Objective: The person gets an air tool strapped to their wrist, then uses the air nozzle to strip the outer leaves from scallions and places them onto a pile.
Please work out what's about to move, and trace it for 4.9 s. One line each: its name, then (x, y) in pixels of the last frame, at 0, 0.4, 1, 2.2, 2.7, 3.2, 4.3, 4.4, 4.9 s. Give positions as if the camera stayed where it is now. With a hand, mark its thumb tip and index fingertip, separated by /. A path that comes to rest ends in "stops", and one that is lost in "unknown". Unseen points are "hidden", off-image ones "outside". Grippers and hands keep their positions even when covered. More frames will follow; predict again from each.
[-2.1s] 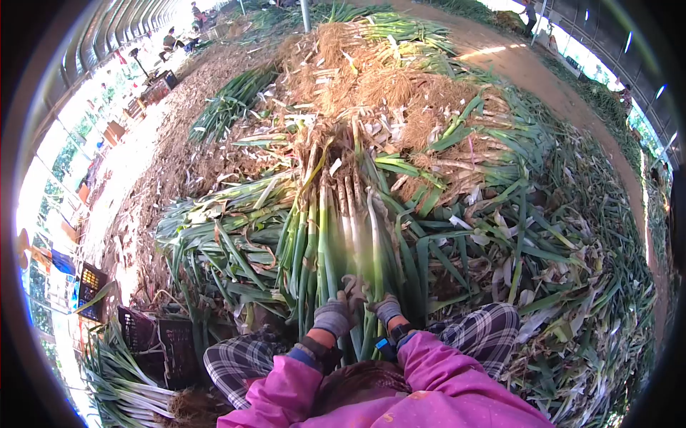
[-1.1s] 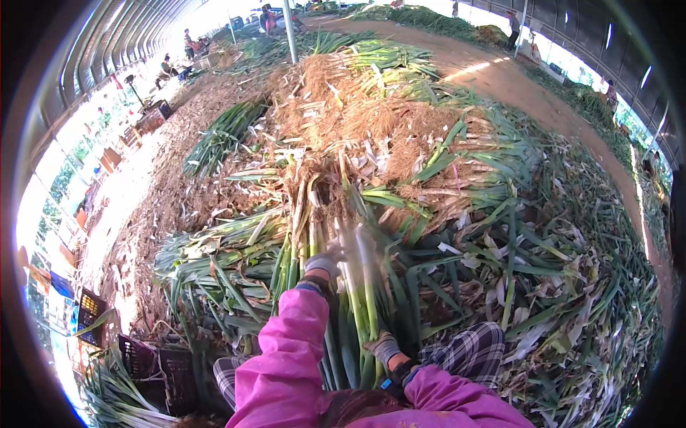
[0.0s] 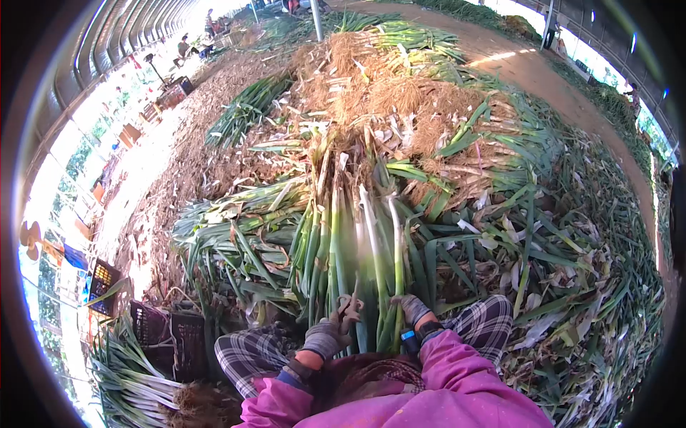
air nozzle gun: (348, 309) (345, 310) (347, 312) (342, 281) (364, 247) hidden (333, 314) stops
bunch of two scallions: (388, 262) (390, 255) (382, 254) (391, 268) (375, 259) (375, 254) (339, 343) (339, 316) (293, 343)
left hand: (348, 339)/(335, 319) (345, 337)/(331, 316) (346, 337)/(329, 313) (348, 300)/(332, 281) (362, 223)/(367, 228) (363, 218)/(361, 209) (290, 176)/(291, 170) (266, 163)/(264, 155) (253, 179)/(326, 124)
right hand: (391, 297)/(386, 301) (385, 288)/(380, 289) (374, 289)/(380, 289) (380, 312)/(381, 312) (362, 325)/(366, 317) (382, 253)/(397, 223) (333, 321)/(332, 306) (336, 324)/(334, 308) (315, 277)/(323, 254)

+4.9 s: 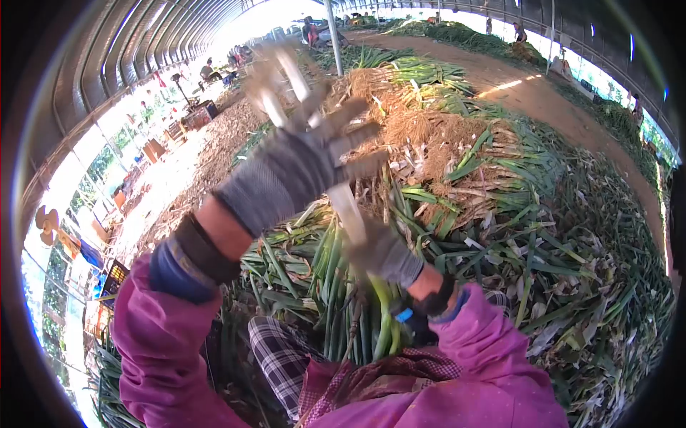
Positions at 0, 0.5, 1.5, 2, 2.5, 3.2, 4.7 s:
air nozzle gun: (355, 307) (355, 307) (355, 307) (355, 307) (355, 307) (355, 307) (376, 321)
bunch of two scallions: (352, 223) (342, 164) (374, 330) (177, 280) (134, 375) (147, 365) hidden
bunch of three scallions: hidden hidden hidden hidden hidden (361, 267) (384, 268)
left hand: (320, 163)/(366, 134) (226, 179)/(231, 166) (332, 380)/(332, 353) (274, 356)/(284, 348) (168, 388)/(162, 387) (312, 310)/(302, 294) (372, 347)/(363, 329)
right hand: (347, 246)/(353, 233) (374, 267)/(385, 227) (474, 254)/(465, 251) (229, 192)/(241, 170) (359, 287)/(363, 262) (386, 322)/(394, 313) (390, 330)/(393, 324)

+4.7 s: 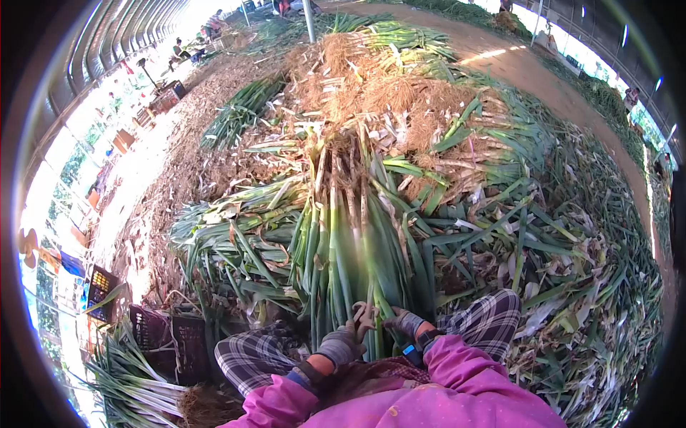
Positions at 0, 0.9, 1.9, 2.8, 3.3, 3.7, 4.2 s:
air nozzle gun: (364, 318) (343, 286) (368, 303) (361, 228) (364, 294) (340, 305) (350, 313)
bunch of three scallions: (371, 262) (367, 245) (378, 264) (377, 266) (387, 259) (416, 262) (379, 264)
left hand: (363, 346)/(351, 326) (345, 320)/(330, 300) (364, 333)/(351, 315) (359, 244)/(367, 233) (358, 324)/(357, 304) (340, 331)/(338, 313) (349, 335)/(344, 324)
right hand: (381, 324)/(382, 315) (365, 289)/(378, 280) (382, 316)/(386, 308) (378, 332)/(391, 320) (391, 315)/(388, 305) (409, 295)/(408, 285) (361, 303)/(366, 303)

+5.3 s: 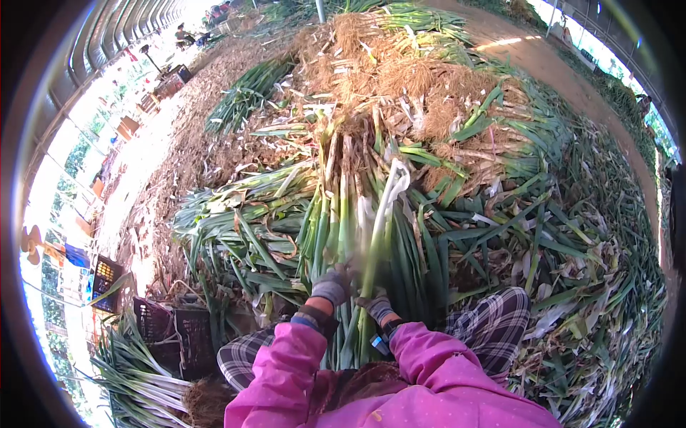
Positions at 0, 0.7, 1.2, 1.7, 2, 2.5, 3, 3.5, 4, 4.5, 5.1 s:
air nozzle gun: (348, 270) (362, 241) (359, 270) (354, 322) (338, 309) (343, 272) (320, 276) (326, 248) (333, 194) (345, 160) (296, 253)
bunch of three scallions: (373, 257) (379, 268) (386, 270) (382, 284) (371, 273) (390, 268) (359, 241) (358, 238) (360, 233) (364, 237) (358, 228)
left hand: (350, 284)/(355, 274) (371, 247)/(364, 239) (358, 289)/(364, 276) (350, 357)/(339, 334) (337, 346)/(320, 323) (338, 295)/(324, 279) (314, 293)/(313, 280) (312, 254)/(319, 245) (323, 200)/(336, 183) (340, 160)/(348, 154) (301, 261)/(297, 248)
right hand: (354, 300)/(358, 289) (369, 321)/(370, 314) (377, 320)/(382, 316) (380, 315)/(378, 312) (358, 309)/(361, 311) (384, 299)/(377, 297) (348, 254)/(347, 257) (346, 256)/(344, 258) (341, 256)/(342, 260) (341, 273)/(344, 279) (339, 250)/(338, 256)

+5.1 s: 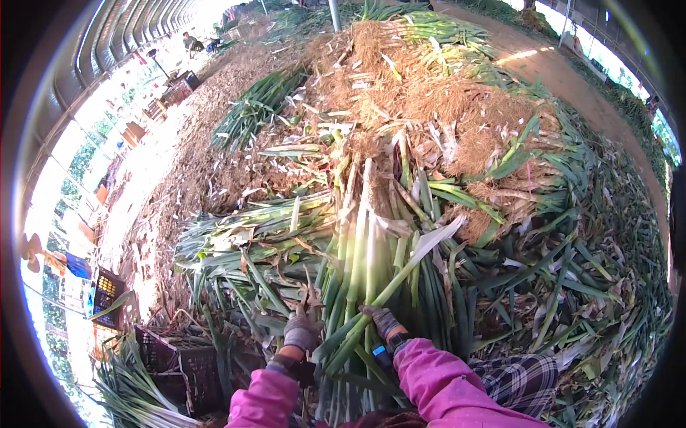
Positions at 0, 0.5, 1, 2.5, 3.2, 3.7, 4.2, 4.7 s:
air nozzle gun: (311, 300) (323, 315) stops
bunch of three scallions: (385, 284) (408, 291) (403, 364) outside outside outside outside hidden
long peeled scallion leaf: hidden hidden hidden (617, 289) (624, 255) hidden hidden hidden
left hand: (320, 321)/(315, 306) (373, 297)/(358, 288) (375, 370)/(361, 343) (397, 415)/(387, 397) outside outside outside unknown
right hand: (363, 310)/(361, 314) (395, 334)/(396, 329) (381, 396)/(393, 365) unknown

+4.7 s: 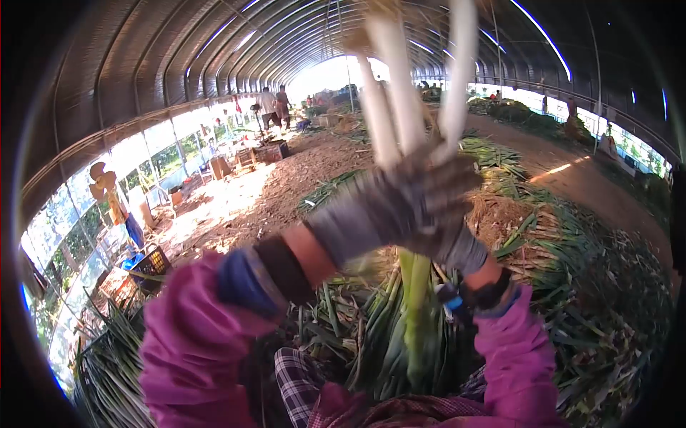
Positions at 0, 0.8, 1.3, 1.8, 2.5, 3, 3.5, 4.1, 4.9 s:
air nozzle gun: (362, 332) (362, 332) (362, 332) (362, 332) (359, 325) (381, 296) (394, 304) (385, 337) (397, 322)
bunch of three scallions: (418, 225) (344, 367) (117, 338) (176, 334) hidden hidden hidden hidden hidden
handful of loose scallion leaves: hidden hidden hidden (444, 309) (444, 309) (446, 305) (500, 281) (583, 299) (583, 299)
unpeeled scallion: hidden hidden hidden hidden (446, 278) (446, 278) (446, 278) (480, 306) (418, 325)
left hand: (427, 210)/(463, 203) (340, 384)/(324, 357) (156, 373)/(143, 369) (289, 312)/(287, 304) (367, 347)/(357, 342) (380, 327)/(377, 324) (388, 337)/(385, 332) (383, 358)/(380, 345) (398, 343)/(387, 326)
right hand: (400, 230)/(397, 201) (416, 322)/(403, 316) (230, 324)/(227, 282) (448, 283)/(450, 277) (399, 329)/(414, 320) (432, 324)/(446, 316) (504, 300)/(507, 292) (531, 290)/(533, 292) (418, 335)/(426, 334)

